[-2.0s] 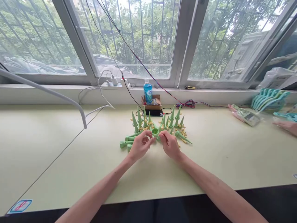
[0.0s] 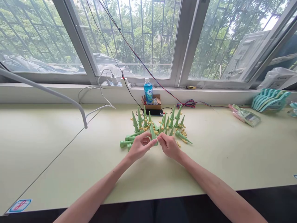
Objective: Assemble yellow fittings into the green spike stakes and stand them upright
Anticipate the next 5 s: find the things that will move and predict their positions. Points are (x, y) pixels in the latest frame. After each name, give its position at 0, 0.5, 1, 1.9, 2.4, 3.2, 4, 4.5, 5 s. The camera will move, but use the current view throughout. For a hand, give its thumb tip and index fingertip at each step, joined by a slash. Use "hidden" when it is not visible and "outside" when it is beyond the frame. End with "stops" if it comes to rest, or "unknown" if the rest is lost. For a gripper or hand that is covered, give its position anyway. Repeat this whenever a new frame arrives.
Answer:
small yellow valve fitting: hidden hidden hidden hidden hidden (158, 136) (158, 136) (159, 140) (160, 142)
left hand: (157, 141)/(152, 142) (157, 141)/(154, 141) (157, 141)/(154, 142) (158, 143)/(152, 142) (158, 143)/(156, 141) (155, 138)/(152, 135) (156, 137)/(154, 142) (160, 144)/(157, 139) (156, 141)/(158, 139)

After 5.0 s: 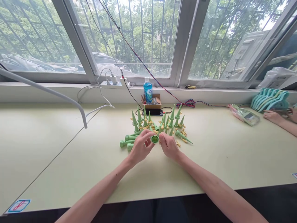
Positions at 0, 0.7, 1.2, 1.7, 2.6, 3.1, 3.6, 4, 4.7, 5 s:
small yellow valve fitting: (160, 141) (158, 137) (159, 137) (161, 137) (160, 139) (159, 138) (158, 137) stops
left hand: (155, 141)/(158, 138) (155, 137)/(154, 144) (156, 141)/(160, 137) (152, 134)/(153, 136) (158, 142)/(157, 138) (157, 138)/(153, 136) (154, 133)/(155, 144) (158, 141)/(158, 141) (155, 135)/(153, 143) (156, 136)/(154, 147)

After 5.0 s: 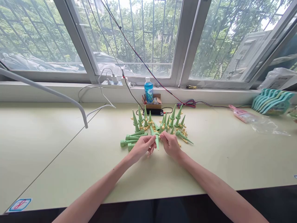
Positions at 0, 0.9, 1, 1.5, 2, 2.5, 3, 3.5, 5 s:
green spike stake: (157, 139) (157, 140) (157, 141) (158, 144) (158, 143) (158, 144) (158, 145) (155, 146) (154, 152)
small yellow valve fitting: (160, 136) (160, 139) (160, 139) (160, 139) (160, 139) (160, 139) (159, 139) (158, 137) (157, 143)
left hand: (156, 136)/(155, 147) (159, 142)/(157, 142) (159, 141)/(157, 142) (159, 139)/(156, 146) (161, 142)/(157, 143) (160, 141)/(158, 144) (159, 139)/(155, 146) (158, 138)/(159, 136) (157, 143)/(155, 140)

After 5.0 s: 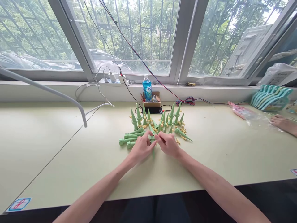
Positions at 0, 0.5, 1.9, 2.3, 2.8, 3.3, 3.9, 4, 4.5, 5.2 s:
small yellow valve fitting: hidden hidden hidden (177, 127) (177, 126) (176, 117) (156, 134) stops
right hand: (156, 136)/(162, 143) (156, 138)/(159, 147) (178, 125)/(175, 126) (177, 126)/(174, 126) (178, 127)/(176, 128) (176, 120)/(175, 120) (159, 138)/(158, 138) (158, 138)/(156, 138) (155, 138)/(152, 138) (157, 134)/(159, 137)

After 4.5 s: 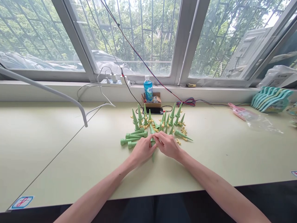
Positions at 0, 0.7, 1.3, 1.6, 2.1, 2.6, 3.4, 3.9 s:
left hand: (154, 145)/(156, 142) (156, 139)/(157, 138) (155, 134)/(154, 140) (154, 133)/(152, 140) (154, 134)/(152, 140) (153, 134)/(151, 140) (122, 110)/(121, 111) (147, 116)/(148, 111)
right hand: (156, 138)/(153, 138) (158, 134)/(159, 137) (156, 136)/(158, 138) (156, 137)/(155, 137) (156, 137)/(155, 137) (156, 140)/(157, 142) (155, 143)/(156, 145) (155, 149)/(159, 154)

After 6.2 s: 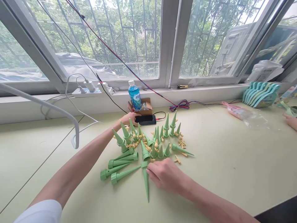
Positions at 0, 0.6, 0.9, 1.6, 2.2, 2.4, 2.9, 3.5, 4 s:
green spike stake: (146, 178) (146, 178) (146, 178) (146, 178) (146, 178) (146, 178) (147, 180) (142, 170) (141, 169)
right hand: (150, 170)/(156, 176) (150, 171)/(156, 177) (150, 171)/(157, 178) (156, 155)/(160, 159) (157, 161)/(156, 160) (157, 157)/(158, 158) (158, 156)/(160, 159) (156, 153)/(155, 153) (156, 155)/(153, 154)

